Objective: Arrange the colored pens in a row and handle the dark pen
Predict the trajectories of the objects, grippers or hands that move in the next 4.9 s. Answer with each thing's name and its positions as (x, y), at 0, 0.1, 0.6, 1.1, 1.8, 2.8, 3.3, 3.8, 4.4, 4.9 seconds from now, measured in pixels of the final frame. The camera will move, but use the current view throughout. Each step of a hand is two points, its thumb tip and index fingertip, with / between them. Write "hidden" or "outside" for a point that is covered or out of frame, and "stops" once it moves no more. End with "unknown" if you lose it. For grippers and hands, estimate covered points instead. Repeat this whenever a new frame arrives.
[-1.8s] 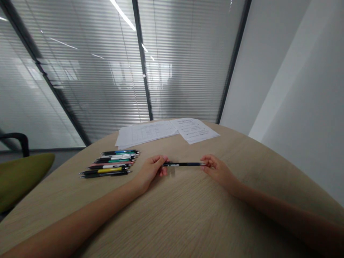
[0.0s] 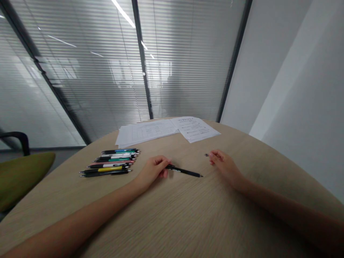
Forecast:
dark pen barrel: (184, 171) (188, 174) (190, 176) (186, 178) (196, 179) stops
metal pen tip cone: (207, 155) (207, 155) (205, 157) (197, 167) (194, 172) (196, 175) (194, 174) (195, 171) (204, 158) hidden
small pen spring: hidden hidden hidden hidden hidden hidden hidden (195, 172) (183, 164) (181, 165)
left hand: (171, 161)/(171, 168) (175, 165)/(173, 170) (176, 176)/(180, 175) (178, 183)/(181, 177) (192, 178)/(192, 178) (191, 176)/(191, 179) (190, 176)/(190, 180) (189, 174)/(189, 178) (179, 165)/(179, 167) (177, 162)/(174, 166)
right hand: (210, 154)/(209, 159) (209, 155)/(209, 159) (207, 157)/(207, 161) (201, 166)/(201, 170) (197, 170)/(197, 175) (195, 176)/(196, 178) (195, 175)/(196, 177) (196, 172)/(196, 174) (204, 159)/(204, 160) (213, 163)/(212, 166)

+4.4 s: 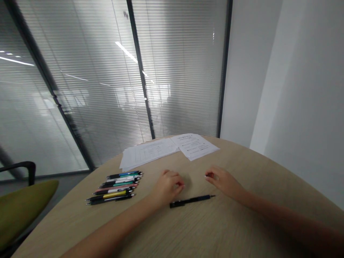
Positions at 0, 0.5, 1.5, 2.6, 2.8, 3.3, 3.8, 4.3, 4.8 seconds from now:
dark pen barrel: (190, 201) (190, 201) (190, 201) (190, 201) (191, 200) (189, 200) (187, 199) (184, 194) (176, 188)
small pen spring: (184, 186) (182, 186) hidden (188, 194) stops
left hand: (182, 185)/(182, 188) (180, 182)/(177, 187) (180, 188)/(177, 191) (182, 200)/(176, 197) (181, 208)/(176, 200) (180, 207)/(177, 203) (175, 202)/(174, 200) (172, 196)/(170, 194) (164, 190)/(161, 187)
right hand: (207, 178)/(206, 178) (216, 181)/(216, 184) (217, 181)/(209, 181) (208, 191)/(210, 193) (205, 199)/(205, 199) (204, 200)/(204, 201) (204, 202)/(201, 201) (205, 201)/(204, 202) (202, 205)/(197, 197)

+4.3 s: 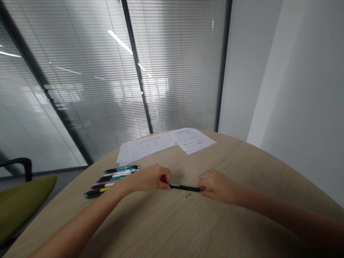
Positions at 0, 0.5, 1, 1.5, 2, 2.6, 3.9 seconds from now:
dark pen barrel: (181, 187) (173, 181) (172, 183) (172, 185) (174, 186) (178, 189) (173, 169)
small pen spring: (188, 195) (188, 195) (198, 186) (205, 181) hidden hidden (205, 180)
pen ink refill: hidden hidden (193, 187) (194, 189) (196, 189) (197, 191) (200, 166)
left hand: (169, 189)/(167, 187) (161, 183)/(158, 181) (159, 185)/(158, 182) (158, 186)/(158, 184) (160, 187)/(161, 186) (163, 191)/(165, 190) (161, 174)/(163, 173)
right hand: (201, 193)/(201, 194) (198, 197)/(194, 189) (198, 198)/(200, 202) (208, 177)/(210, 180) (203, 183)/(204, 188) (200, 192)/(201, 194) (216, 166)/(214, 166)

